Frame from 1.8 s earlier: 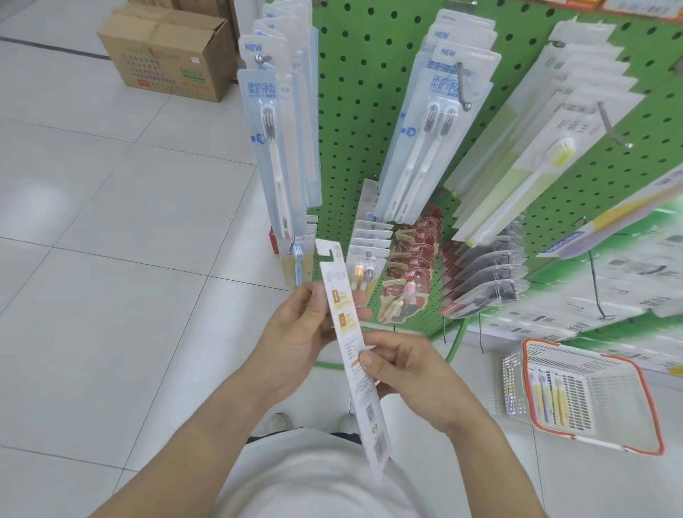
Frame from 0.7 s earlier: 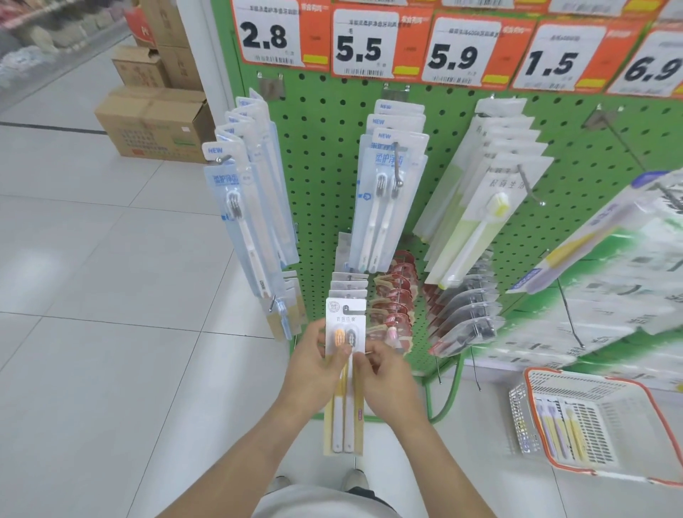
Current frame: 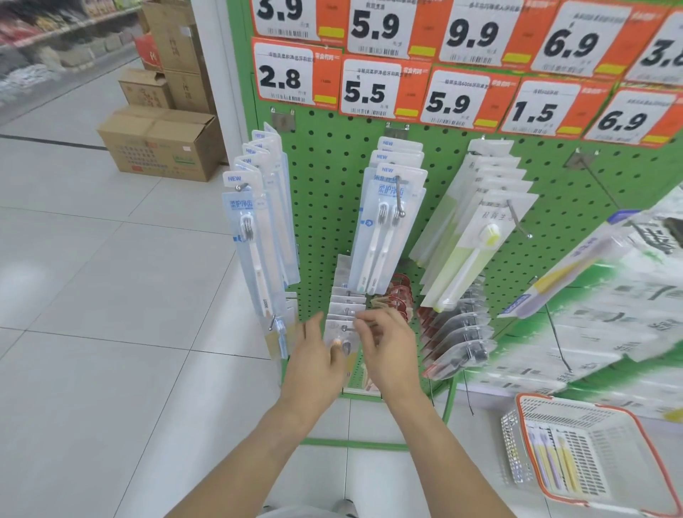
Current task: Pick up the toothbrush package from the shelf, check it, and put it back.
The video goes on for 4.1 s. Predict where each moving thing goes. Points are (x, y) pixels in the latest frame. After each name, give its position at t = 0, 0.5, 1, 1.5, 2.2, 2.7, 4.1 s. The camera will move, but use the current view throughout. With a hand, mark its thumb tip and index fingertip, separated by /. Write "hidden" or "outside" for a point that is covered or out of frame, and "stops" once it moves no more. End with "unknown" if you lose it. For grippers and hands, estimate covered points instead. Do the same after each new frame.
yellow twin toothbrush pack with blue and purple heads: (343, 268) (343, 268) (345, 266) (345, 268) (343, 271) (340, 273) (307, 331)
left hand: (336, 343)/(323, 312) (337, 282)/(344, 272) (343, 265)/(342, 257) (340, 271)/(341, 265) (331, 274)/(338, 272) (325, 271)/(333, 272) (290, 317)/(293, 321)

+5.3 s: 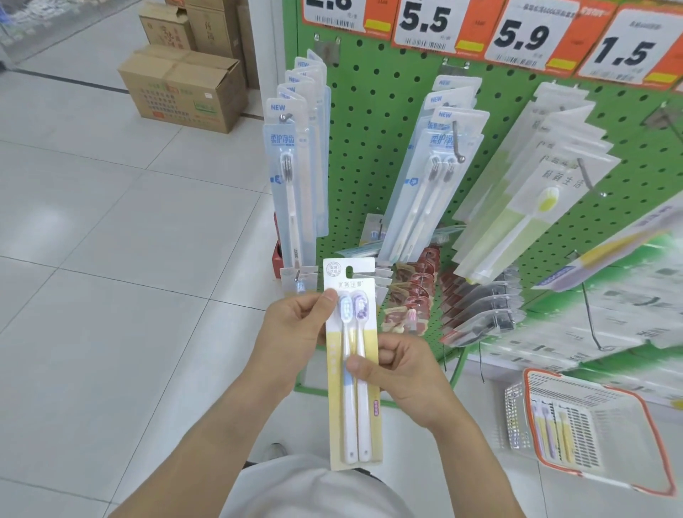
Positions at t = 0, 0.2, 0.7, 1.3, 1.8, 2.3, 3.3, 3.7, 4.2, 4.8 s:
yellow twin toothbrush pack with blue and purple heads: (352, 361) (353, 369) (357, 346) (353, 330) (355, 330) (340, 331) (353, 348) (353, 349) (346, 358) (355, 349)
left hand: (333, 294)/(349, 303) (338, 306)/(353, 309) (340, 318)/(353, 308) (341, 320)/(356, 321) (342, 324)/(356, 322) (351, 322)/(337, 300) (334, 300)/(349, 293) (340, 302)/(354, 295) (339, 295)/(348, 298) (355, 336)/(354, 316)
right hand: (350, 361)/(344, 350) (350, 364)/(345, 354) (357, 366)/(346, 359) (363, 415)/(350, 397) (361, 404)/(351, 382) (351, 398)/(348, 377) (371, 388)/(377, 338) (365, 387)/(365, 348) (356, 387)/(355, 362) (356, 382)/(361, 347)

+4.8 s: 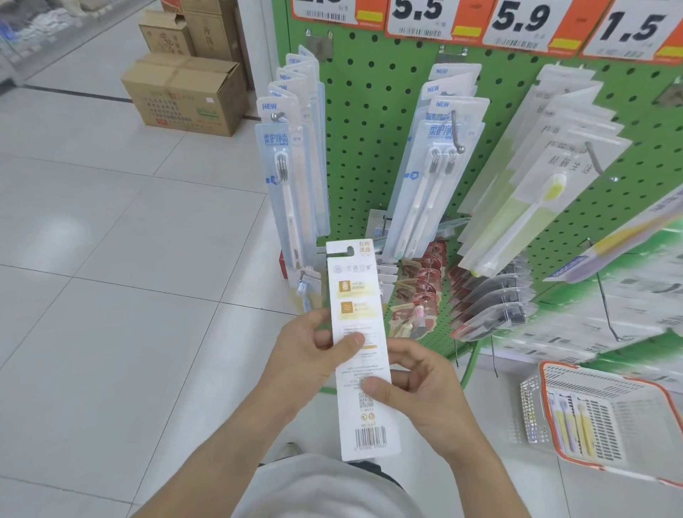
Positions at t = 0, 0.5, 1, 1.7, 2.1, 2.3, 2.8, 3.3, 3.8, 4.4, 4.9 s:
yellow twin toothbrush pack with blue and purple heads: (361, 349) (353, 345) (363, 334) (350, 334) (365, 348) (370, 358) (374, 341) (371, 329) (369, 317) stops
light blue twin toothbrush pack: (390, 242) (390, 242) (390, 242) (390, 242) (390, 242) (390, 242) (390, 242) (390, 243) (380, 235) (348, 258) (345, 280)
left hand: (360, 335)/(359, 315) (357, 344)/(357, 320) (366, 384)/(363, 317) (369, 340)/(351, 306) (362, 352)/(376, 350) (364, 359)/(381, 358) (363, 268)/(368, 257) (354, 253)/(360, 256) (345, 242)/(351, 251) (330, 274)/(337, 268) (345, 352)/(338, 334)
right hand: (363, 382)/(367, 347) (361, 403)/(362, 341) (367, 395)/(372, 335) (356, 410)/(358, 349) (387, 353)/(398, 333) (390, 321)/(391, 309) (383, 309)/(388, 303) (379, 301)/(387, 298) (381, 300)/(388, 299) (392, 278)/(389, 275) (358, 288)/(361, 273)

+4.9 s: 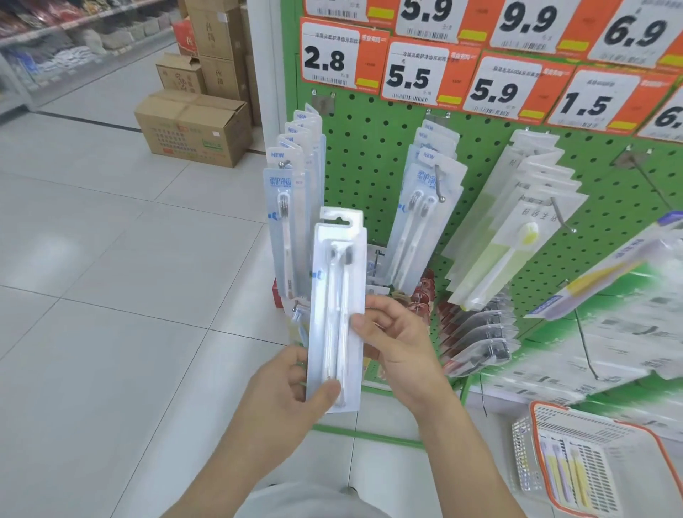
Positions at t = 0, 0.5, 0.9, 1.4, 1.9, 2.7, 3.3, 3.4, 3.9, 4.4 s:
light blue twin toothbrush pack: (337, 310) (403, 284) (417, 278) (416, 267) (418, 235) stops
yellow twin toothbrush pack with blue and purple heads: (375, 260) (375, 260) (375, 260) (375, 260) (375, 260) (369, 258) (369, 259) (369, 259) (357, 252) (355, 268)
left hand: (335, 380)/(329, 363) (369, 347)/(366, 348) (372, 335)/(372, 337) (375, 332)/(376, 332) (353, 297)/(352, 279) (371, 254)/(370, 250) (359, 257)/(360, 264) (364, 253)/(369, 258) (346, 255)/(355, 268) (347, 271)/(347, 277)
right hand: (349, 318)/(353, 304) (415, 306)/(420, 293) (424, 301)/(432, 290) (425, 290)/(434, 279) (425, 258)/(430, 260) (413, 291)/(415, 298) (403, 287)/(406, 283) (402, 286)/(407, 281) (390, 272)/(404, 278) (392, 272)/(399, 280)

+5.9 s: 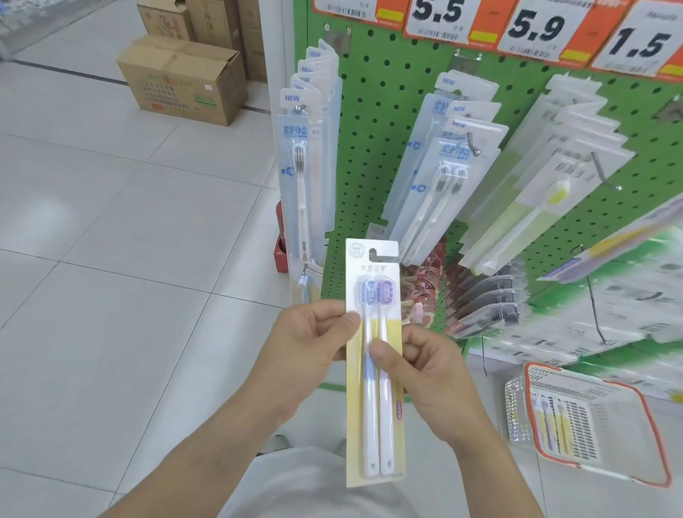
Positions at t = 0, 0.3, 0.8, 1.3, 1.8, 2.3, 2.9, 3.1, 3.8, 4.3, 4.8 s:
yellow twin toothbrush pack with blue and purple heads: (375, 361) (362, 357) (368, 338) (372, 320) (360, 326) (372, 303) (361, 327) (363, 330) (359, 322) (362, 324) (356, 331)
left hand: (351, 313)/(368, 315) (341, 310)/(356, 309) (350, 314)/(362, 309) (353, 309)/(369, 311) (338, 311)/(356, 308) (343, 307)/(327, 268) (353, 295)/(360, 281) (357, 299)/(354, 269) (351, 262)/(339, 251) (365, 295)/(342, 258) (360, 313)/(343, 265)
right hand: (372, 344)/(366, 342) (363, 384)/(363, 383) (364, 389)/(353, 361) (362, 409)/(356, 389) (370, 421)/(357, 364) (366, 349)/(372, 306) (370, 345)/(390, 309) (376, 350)/(383, 332) (363, 357)/(368, 329) (369, 374)/(363, 344) (366, 405)/(358, 345)

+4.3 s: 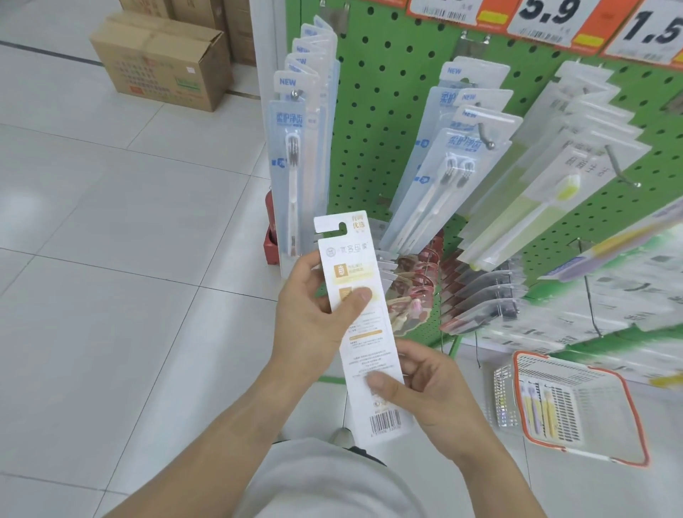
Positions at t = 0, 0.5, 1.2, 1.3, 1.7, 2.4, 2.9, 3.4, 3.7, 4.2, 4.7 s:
yellow twin toothbrush pack with blue and purple heads: (363, 327) (357, 336) (377, 347) (380, 338) (365, 325) (390, 328) (389, 324) (388, 314) (386, 298) stops
red figure-printed pack with pink toothbrush: (409, 311) (409, 311) (409, 311) (409, 311) (409, 311) (409, 311) (409, 311) (409, 311) (409, 311) (399, 314) (435, 336)
left hand: (365, 295)/(340, 257) (359, 313)/(341, 264) (372, 325)/(339, 277) (393, 336)/(349, 282) (369, 319)/(370, 343) (367, 310)/(363, 305) (358, 288)/(362, 306) (355, 282)/(356, 305) (359, 284)/(348, 285) (382, 356)/(383, 361) (394, 351)/(393, 350)
right hand: (371, 378)/(364, 347) (367, 411)/(358, 347) (377, 402)/(373, 364) (382, 399)/(385, 371) (343, 405)/(362, 377) (391, 299)/(387, 306) (387, 296)/(383, 306) (388, 294)/(384, 308) (415, 316)/(412, 310) (423, 302)/(429, 299) (451, 313)/(450, 308)

